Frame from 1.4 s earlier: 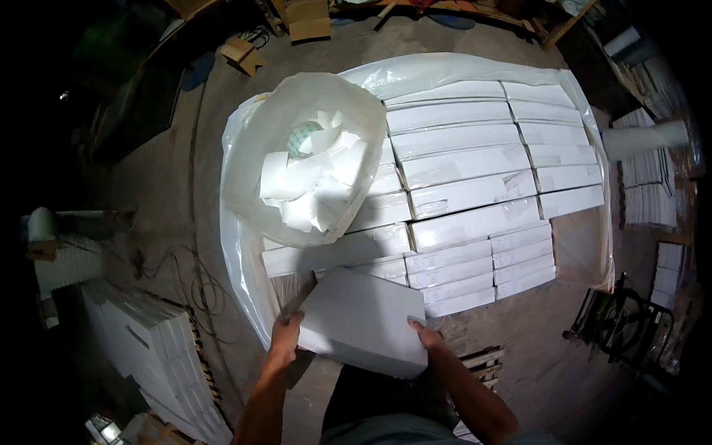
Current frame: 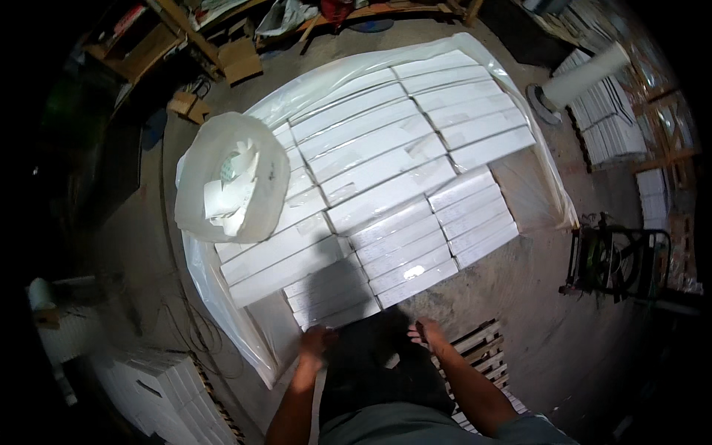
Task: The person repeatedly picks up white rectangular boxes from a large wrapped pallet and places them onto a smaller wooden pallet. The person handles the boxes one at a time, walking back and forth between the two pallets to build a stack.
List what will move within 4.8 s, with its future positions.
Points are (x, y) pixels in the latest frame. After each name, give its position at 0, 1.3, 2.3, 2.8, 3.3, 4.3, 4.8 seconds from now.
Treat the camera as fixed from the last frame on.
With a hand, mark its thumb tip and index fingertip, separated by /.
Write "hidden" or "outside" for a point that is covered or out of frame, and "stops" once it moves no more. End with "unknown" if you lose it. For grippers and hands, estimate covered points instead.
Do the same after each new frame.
white rectangular box: hidden outside outside outside outside (485, 390) (486, 339)
left hand: (321, 327)/(327, 328) (481, 331)/(472, 330) (460, 444)/(453, 438) (456, 439)/(448, 431) (458, 427)/(451, 418) (418, 357)/(410, 362) (409, 338)/(406, 345)
right hand: (421, 316)/(415, 322) outside/(388, 442) outside outside outside (485, 379)/(477, 384) (495, 318)/(496, 325)

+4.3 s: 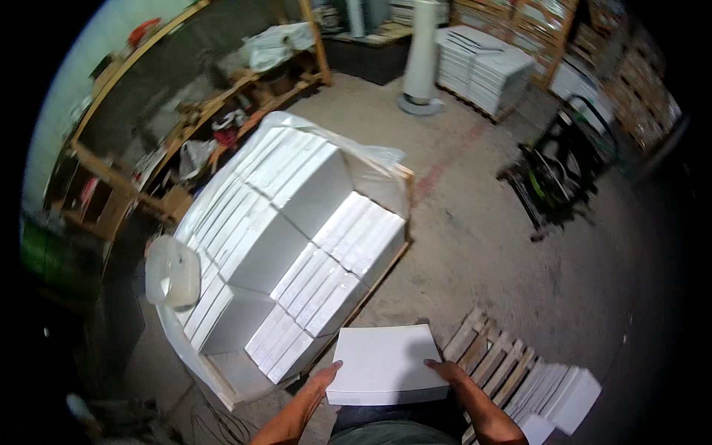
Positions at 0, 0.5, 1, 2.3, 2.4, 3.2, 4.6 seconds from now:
white rectangular box: (385, 364) (348, 319) (292, 287) (263, 266) stops
white rectangular box: (523, 438) (523, 438) (523, 438) (523, 438) (523, 438) (523, 438) (501, 441)
left hand: (342, 363)/(346, 373) (317, 347)/(328, 357) (277, 317)/(287, 326) (330, 330)/(338, 335) (332, 330)/(339, 336) (456, 329)/(447, 333) (494, 432)/(483, 426)
right hand: (427, 361)/(434, 370) (384, 299)/(403, 306) (320, 262)/(344, 266) (418, 318)/(418, 325) (428, 324)/(426, 331) outside outside

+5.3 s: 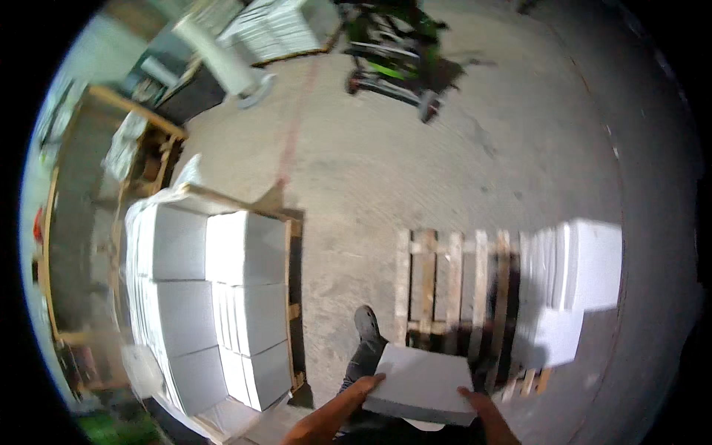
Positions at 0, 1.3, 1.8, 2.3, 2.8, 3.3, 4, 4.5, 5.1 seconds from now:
white rectangular box: (423, 384) (208, 274) (192, 253) (189, 249) (168, 248) (174, 242) stops
left hand: (384, 377)/(383, 385) (207, 307)/(225, 312) (204, 293)/(220, 292) (203, 298)/(211, 291) (198, 293)/(196, 284) (225, 291)/(233, 290) (287, 272)/(296, 280) (396, 314)/(397, 321) (533, 343)/(520, 343)
right hand: (460, 390)/(465, 396) (235, 242)/(258, 239) (195, 218)/(210, 216) (189, 216)/(197, 217) (165, 234)/(177, 242) (266, 247)/(268, 252) (425, 405)/(422, 411) (485, 424)/(479, 432) (571, 341)/(578, 347)

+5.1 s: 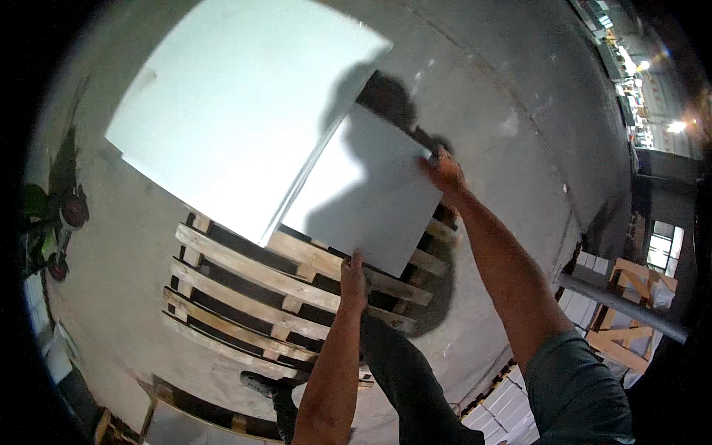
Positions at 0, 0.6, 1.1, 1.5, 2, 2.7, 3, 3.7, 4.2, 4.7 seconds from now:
white rectangular box: (362, 191) (361, 267) (326, 406) outside outside outside outside outside stops
left hand: (357, 251)/(353, 254) (339, 310)/(331, 307) (298, 408)/(314, 407) outside outside outside outside outside outside outside
right hand: (419, 162)/(441, 149) (422, 252)/(421, 249) (375, 370)/(388, 354) outside outside outside outside outside outside outside

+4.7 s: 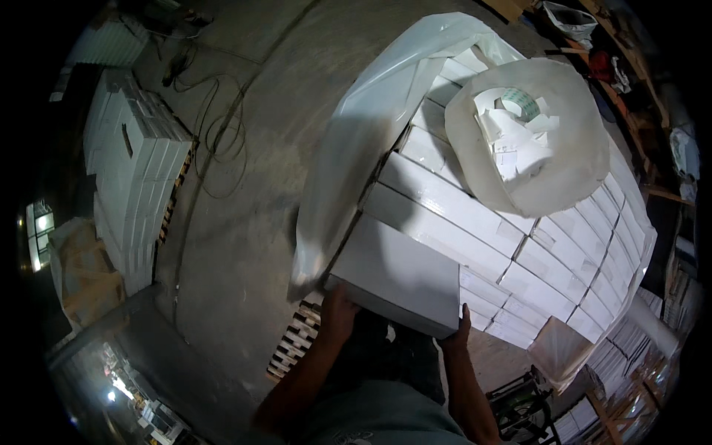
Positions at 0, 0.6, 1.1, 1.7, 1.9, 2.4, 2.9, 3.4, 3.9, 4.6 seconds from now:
white rectangular box: (397, 275) (414, 246) stops
white rectangular box: (320, 411) (320, 411) (320, 411) (320, 411) (320, 411) (320, 411) (321, 409) (319, 399) (323, 402) (394, 402)
left hand: (346, 280)/(354, 271) (367, 252)/(371, 253) (406, 350)/(399, 346) (426, 400)/(418, 396) (426, 415)/(419, 408) (353, 414)/(350, 407) (321, 399)/(320, 389) (327, 391)/(327, 383) (338, 389)/(335, 378) (389, 378)/(371, 367)
right hand: (470, 303)/(449, 293) (463, 313)/(443, 310) (428, 390)/(419, 383) (327, 417)/(322, 410) (299, 411)/(295, 402) (276, 393)/(273, 389) (304, 408)/(298, 407) (299, 397)/(295, 390) (305, 404)/(300, 396) (390, 419)/(380, 415)

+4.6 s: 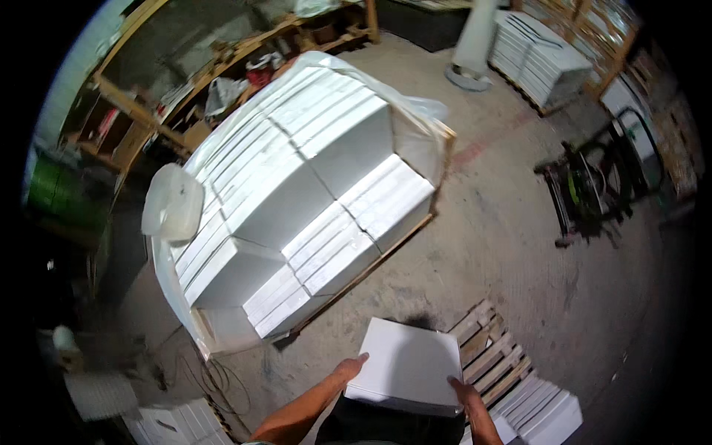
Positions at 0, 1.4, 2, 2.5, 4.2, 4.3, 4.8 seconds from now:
white rectangular box: (407, 365) (309, 241) (280, 210) (280, 210) hidden hidden hidden
left hand: (367, 355)/(359, 368) (280, 281)/(290, 284) (264, 272)/(273, 263) (313, 302)/(319, 309) (465, 433)/(455, 431) (471, 434)/(462, 429) (467, 430)/(465, 426)
right hand: (450, 379)/(451, 388) (350, 205)/(363, 224) (338, 170)/(327, 198) (432, 297)/(430, 307) outside outside outside

